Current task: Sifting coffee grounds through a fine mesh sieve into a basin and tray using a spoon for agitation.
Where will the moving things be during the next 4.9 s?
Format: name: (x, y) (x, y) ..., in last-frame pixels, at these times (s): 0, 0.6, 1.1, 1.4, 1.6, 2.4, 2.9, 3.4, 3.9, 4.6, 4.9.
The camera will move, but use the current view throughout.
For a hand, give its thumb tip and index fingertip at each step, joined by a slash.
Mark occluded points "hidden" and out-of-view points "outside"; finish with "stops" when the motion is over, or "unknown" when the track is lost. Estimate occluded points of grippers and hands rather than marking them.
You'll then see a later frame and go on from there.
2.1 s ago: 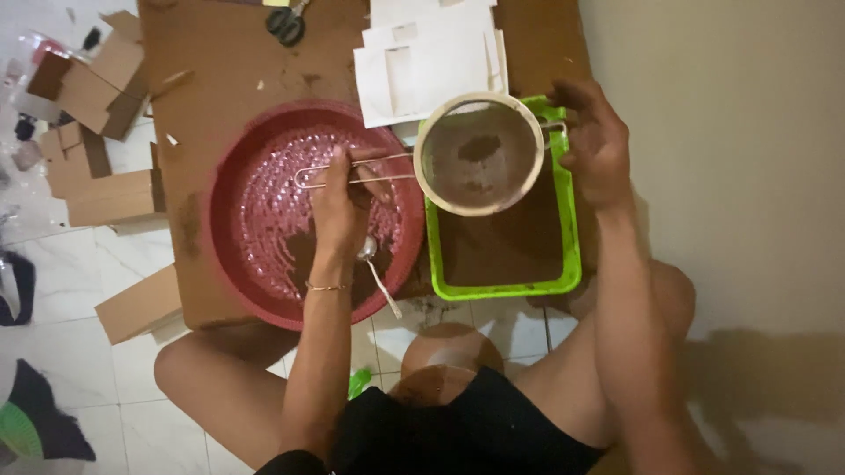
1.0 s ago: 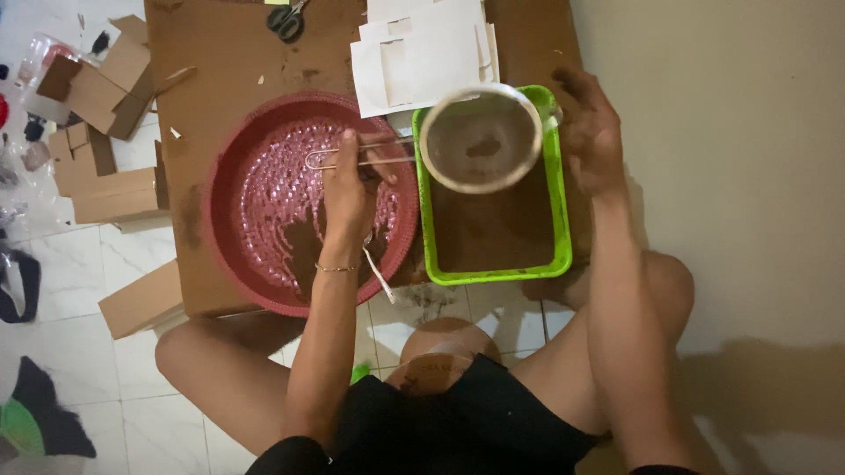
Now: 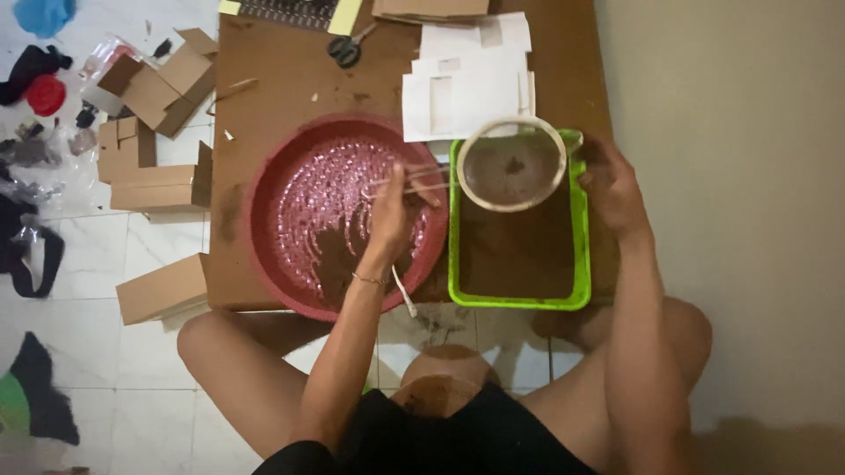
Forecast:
round metal mesh sieve with wire handle: (511, 165) (515, 186) (355, 174) (300, 174) (295, 175) (276, 169) (296, 175) (315, 186) (335, 199) (267, 166) (262, 171)
metal spoon: (400, 286) (400, 286) (400, 286) (392, 249) (388, 246) (369, 226) (378, 240) (372, 224) (306, 206) (323, 203) (347, 238)
left hand: (399, 159)/(433, 170) (410, 188)/(430, 223) (257, 207)/(291, 239) (209, 215)/(246, 248) (207, 217)/(243, 249) (198, 216)/(241, 213) (216, 214)/(257, 237) (237, 216)/(268, 237) (249, 217)/(286, 245) (195, 230)/(233, 216) (189, 231)/(224, 216)
right hand: (577, 171)/(584, 130) (583, 166)/(571, 157) (468, 283)/(482, 267) (434, 267)/(451, 297) (441, 264)/(453, 290) (439, 223)/(437, 218) (427, 246)/(443, 256) (443, 229)/(456, 247) (378, 216)/(385, 209) (363, 201)/(365, 198) (420, 231)/(404, 221)

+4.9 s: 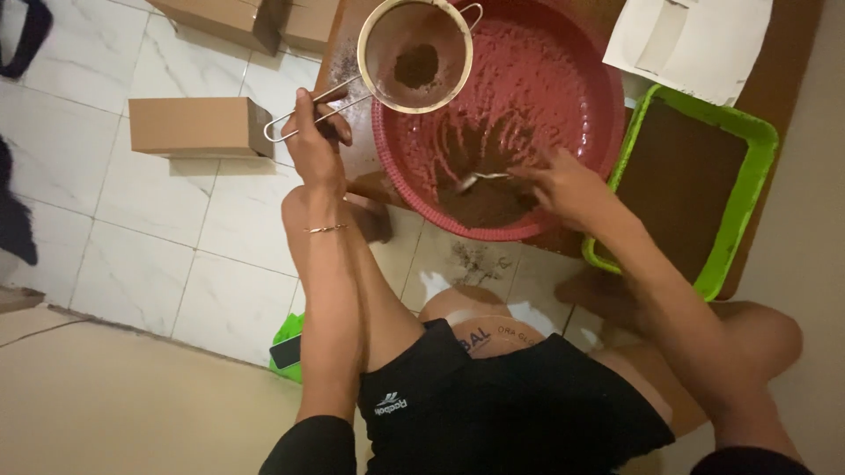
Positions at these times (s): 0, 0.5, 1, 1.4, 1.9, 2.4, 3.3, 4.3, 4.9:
round metal mesh sieve with wire handle: (415, 54) (424, 59) (434, 62) (427, 60) (423, 65) (418, 69) (461, 80) (464, 89) (463, 90)
metal spoon: (491, 175) (473, 132) (483, 112) (487, 149) (478, 173) (457, 180) (585, 168) (503, 226) (502, 235)
left hand: (296, 94)/(339, 92) (306, 94)/(352, 96) (316, 95)/(360, 95) (310, 96)/(352, 94) (306, 97)/(348, 97) (299, 94)/(347, 107) (332, 96)/(375, 136) (349, 103)/(383, 109) (346, 102)/(377, 136)
right hand: (536, 190)/(518, 173) (516, 148)/(486, 129) (490, 128)/(486, 119) (527, 176)/(507, 159) (515, 194)/(496, 177) (492, 195)/(471, 178) (607, 203)/(600, 188) (530, 270)/(525, 237) (535, 280)/(526, 248)

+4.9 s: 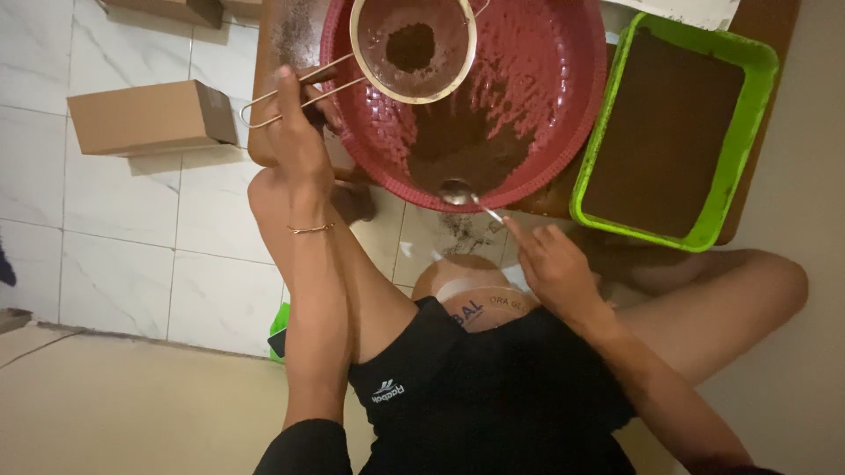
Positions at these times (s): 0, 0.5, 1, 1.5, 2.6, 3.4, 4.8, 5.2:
round metal mesh sieve with wire handle: (413, 41) (419, 48) (419, 46) (421, 45) (421, 47) (422, 48) (447, 67) (434, 59)
metal spoon: (481, 205) (485, 191) (491, 195) (482, 191) (500, 191) (479, 194) (505, 102) (587, 94)
left hand: (275, 75)/(322, 110) (284, 76)/(330, 88) (281, 75)/(330, 97) (284, 73)/(329, 89) (279, 71)/(331, 107) (286, 76)/(327, 97) (307, 62)/(353, 125) (295, 69)/(346, 91)
right hand: (522, 247)/(508, 214) (524, 225)/(509, 198) (530, 234)/(514, 205) (512, 220)/(496, 196) (542, 217)/(521, 193) (515, 219)/(497, 199) (553, 159)/(530, 122) (607, 144)/(597, 117)

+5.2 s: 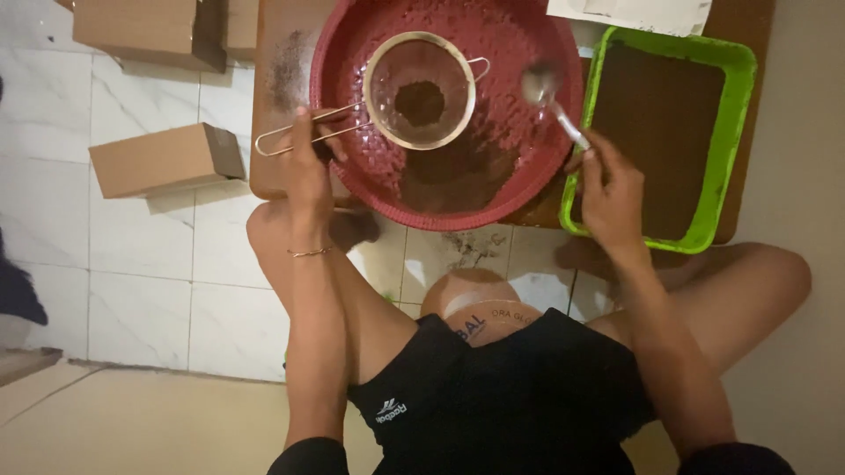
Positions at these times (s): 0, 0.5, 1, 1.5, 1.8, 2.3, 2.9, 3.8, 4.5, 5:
round metal mesh sieve with wire handle: (419, 91) (389, 103) (452, 101) (643, 109) (669, 93) (690, 94) (691, 88) (699, 80) (689, 75) (713, 91)
metal spoon: (557, 112) (532, 194) stops
left hand: (297, 110)/(342, 125) (267, 126)/(287, 156) (343, 124)/(367, 148) (523, 72)/(549, 97) (558, 55)/(573, 82) (574, 38)/(598, 73) (574, 40)/(589, 71) (576, 27)/(594, 69) (551, 45)/(575, 80) (587, 38)/(586, 106)
right hand: (586, 155)/(574, 131) (613, 160)/(611, 158) (651, 136)/(659, 104) (721, 123)/(764, 55) (739, 129)/(798, 55) (746, 117)/(803, 52) (784, 100)/(806, 49) (765, 95)/(800, 43) (806, 101)/(781, 31) (808, 99)/(780, 27)

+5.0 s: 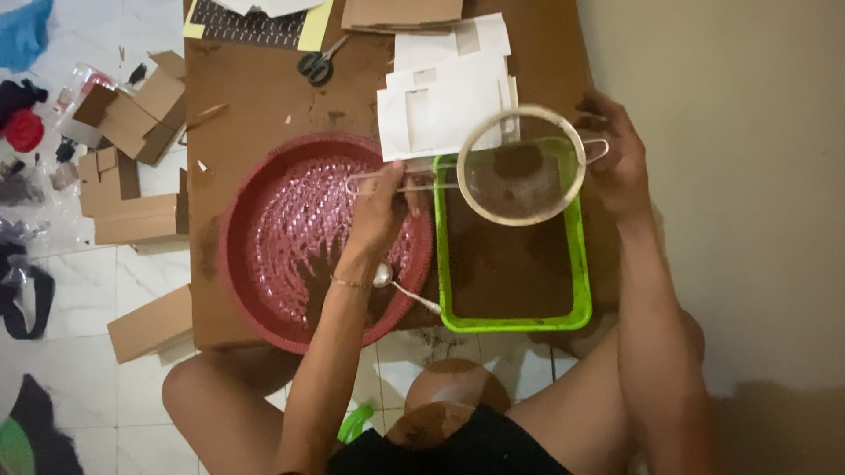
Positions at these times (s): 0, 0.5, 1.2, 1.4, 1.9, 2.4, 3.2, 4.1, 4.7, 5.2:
round metal mesh sieve with wire handle: (520, 166) (531, 165) (531, 170) (538, 172) (543, 178) (511, 192) (495, 181) (416, 199) (280, 207) (271, 201)
metal spoon: (405, 290) (405, 290) (405, 290) (405, 290) (405, 290) (405, 290) (405, 290) (405, 290) (428, 264) (414, 256)
left hand: (395, 159)/(419, 205) (404, 159)/(423, 200) (408, 158)/(430, 187) (416, 162)/(437, 183) (417, 166)/(447, 184) (389, 179)/(415, 196) (371, 187)/(393, 214) (304, 216)/(328, 251) (198, 245)/(250, 264) (197, 245)/(239, 244)
right hand: (606, 151)/(589, 91) (583, 156)/(593, 100) (610, 181)/(605, 106) (600, 156)/(601, 106) (591, 194)/(601, 113) (591, 206)/(588, 121) (563, 211)/(561, 121) (562, 182)/(542, 139) (469, 275)/(486, 255) (459, 263)/(469, 262)

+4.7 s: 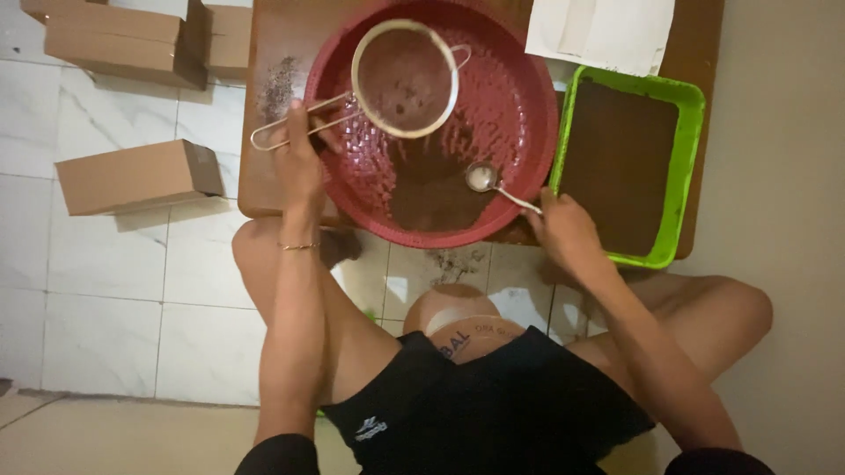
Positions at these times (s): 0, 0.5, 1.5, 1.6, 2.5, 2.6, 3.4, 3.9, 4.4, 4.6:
round metal mesh sieve with wire handle: (404, 79) (397, 68) (438, 112) (443, 116) (398, 71) (399, 70) (383, 56) (377, 58) (382, 56) (384, 60)
metal spoon: (504, 193) (513, 178) (509, 140) (481, 142) (480, 213) (480, 213) (482, 107) (454, 176) (435, 134) (436, 192)
left hand: (292, 96)/(339, 140) (287, 96)/(329, 112) (336, 106)/(368, 147) (337, 107)/(369, 151) (273, 102)/(314, 115) (270, 105)/(310, 114) (256, 107)/(303, 109) (257, 107)/(302, 107) (259, 103)/(311, 99) (260, 106)/(307, 100)
right hand: (526, 214)/(543, 199) (539, 198)/(543, 200) (521, 184)/(523, 175) (503, 178)/(499, 164) (502, 252)/(524, 227) (490, 244)/(523, 238) (496, 130)/(508, 134) (486, 180)/(492, 192) (455, 130)/(453, 125) (483, 198)/(467, 187)

